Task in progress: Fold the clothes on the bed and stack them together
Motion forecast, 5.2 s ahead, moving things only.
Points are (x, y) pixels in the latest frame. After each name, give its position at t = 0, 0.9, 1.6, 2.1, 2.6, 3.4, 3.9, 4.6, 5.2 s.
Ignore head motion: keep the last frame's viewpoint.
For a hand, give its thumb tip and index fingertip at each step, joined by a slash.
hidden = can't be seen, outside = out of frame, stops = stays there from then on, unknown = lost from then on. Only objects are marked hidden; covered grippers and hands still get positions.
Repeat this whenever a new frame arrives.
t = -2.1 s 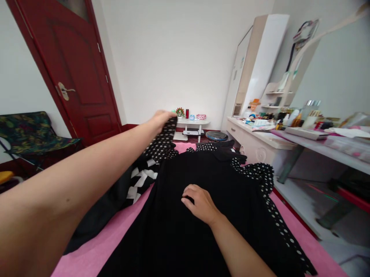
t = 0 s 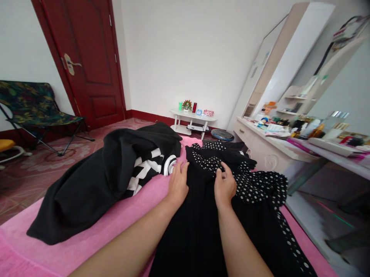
black top with polka-dot sleeves: (211, 212) (216, 200) (211, 192) (212, 193) (209, 198) (215, 233) (218, 223) (217, 225) (229, 219)
left hand: (181, 181)/(190, 162) (185, 176)/(189, 173) (184, 177)/(188, 173) (185, 176)/(188, 173) (187, 178)/(190, 174) (197, 191)/(198, 191) outside (210, 202)/(211, 191) unknown
right hand: (220, 170)/(222, 163) (235, 165)/(235, 163) (204, 142)/(203, 141) (199, 149)/(197, 147) (192, 152)/(191, 145) (209, 194)/(209, 193) (209, 183)/(210, 190) (220, 180)/(218, 179) (271, 165)/(275, 169)

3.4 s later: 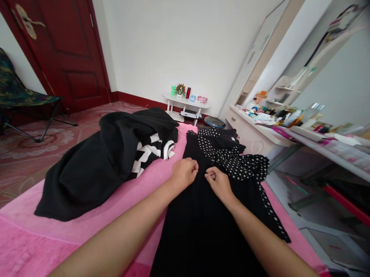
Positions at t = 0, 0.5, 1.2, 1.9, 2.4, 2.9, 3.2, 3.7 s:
black top with polka-dot sleeves: (211, 204) (214, 196) (214, 198) (221, 193) (219, 191) (218, 188) (215, 190) (211, 194)
left hand: (197, 172)/(197, 172) (198, 247)/(209, 239) (209, 180)/(209, 171) unknown
right hand: (207, 174)/(206, 174) (206, 165)/(207, 171) (216, 162)/(214, 162) (261, 149)/(263, 152) unknown

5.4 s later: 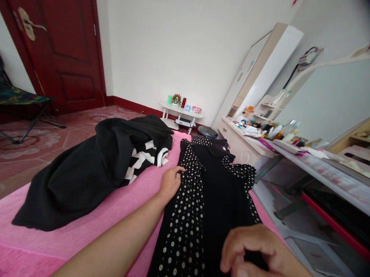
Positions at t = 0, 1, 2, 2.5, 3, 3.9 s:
black top with polka-dot sleeves: (208, 208) (204, 193) (208, 190) (206, 195) (211, 216) (210, 204)
left hand: (177, 175)/(186, 170) (195, 163)/(194, 155) unknown
right hand: (234, 268)/(227, 270) (211, 169)/(209, 171) (207, 173)/(208, 168) (209, 171)/(211, 165) (202, 205)/(201, 194) (201, 263)/(207, 274)

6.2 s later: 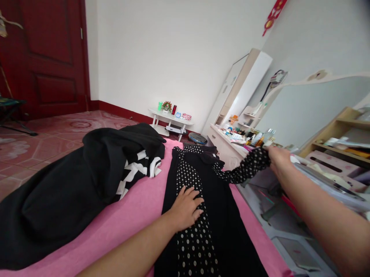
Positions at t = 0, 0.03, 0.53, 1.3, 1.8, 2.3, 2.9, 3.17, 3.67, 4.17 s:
black top with polka-dot sleeves: (205, 212) (206, 213) (204, 215) (202, 217) (198, 209) (191, 214) (189, 219) (189, 225) (189, 228) (191, 225)
left hand: (202, 212)/(206, 201) (203, 213)/(207, 203) (191, 199)/(200, 191) (181, 162)/(184, 161) (185, 133)/(187, 131) (178, 165)/(182, 165) (197, 202)/(202, 202) (201, 213)/(207, 217) (198, 213)/(205, 214) (196, 215)/(199, 221)
right hand: (265, 143)/(263, 148) (260, 139)/(258, 143) (233, 221)/(229, 207) (248, 246)/(239, 232) (238, 244)/(227, 224) (224, 276)/(215, 273) (228, 251)/(222, 250) (238, 268)/(231, 262) outside outside

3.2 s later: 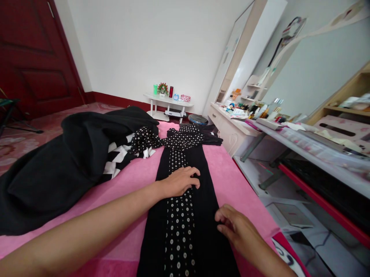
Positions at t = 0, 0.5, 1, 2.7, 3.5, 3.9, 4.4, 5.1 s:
black top with polka-dot sleeves: (184, 196) (183, 199) (183, 195) (184, 173) (181, 177) (181, 177) (178, 181) (185, 179)
left hand: (191, 185)/(197, 188) (188, 185)/(195, 186) (184, 187)/(187, 192) (175, 147)/(176, 147) (174, 149)/(170, 143) (168, 154)/(171, 147) (134, 139)/(136, 135) (178, 220)/(192, 215)
right hand: (224, 227)/(218, 223) (220, 271)/(213, 246) (202, 240)/(201, 245) unknown

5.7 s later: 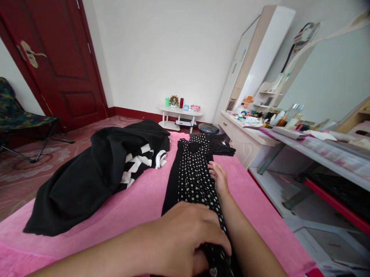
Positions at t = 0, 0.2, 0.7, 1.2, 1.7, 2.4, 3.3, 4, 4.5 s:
black top with polka-dot sleeves: (195, 191) (194, 189) (196, 189) (199, 185) (197, 180) (196, 202) (196, 202) (196, 202) (200, 207)
left hand: (205, 253)/(232, 257) (222, 276)/(240, 274) (204, 184)/(206, 172) (204, 188)/(212, 182) (206, 191)/(206, 172) (193, 173)/(197, 166) (184, 260)/(203, 236) (165, 274)/(189, 273) unknown
right hand: (213, 165)/(210, 162) (208, 169)/(209, 163) (213, 170)/(210, 167) (210, 151)/(212, 150) (203, 144)/(204, 143) (204, 180)/(197, 171) outside (224, 260)/(206, 244) (220, 199)/(212, 189)

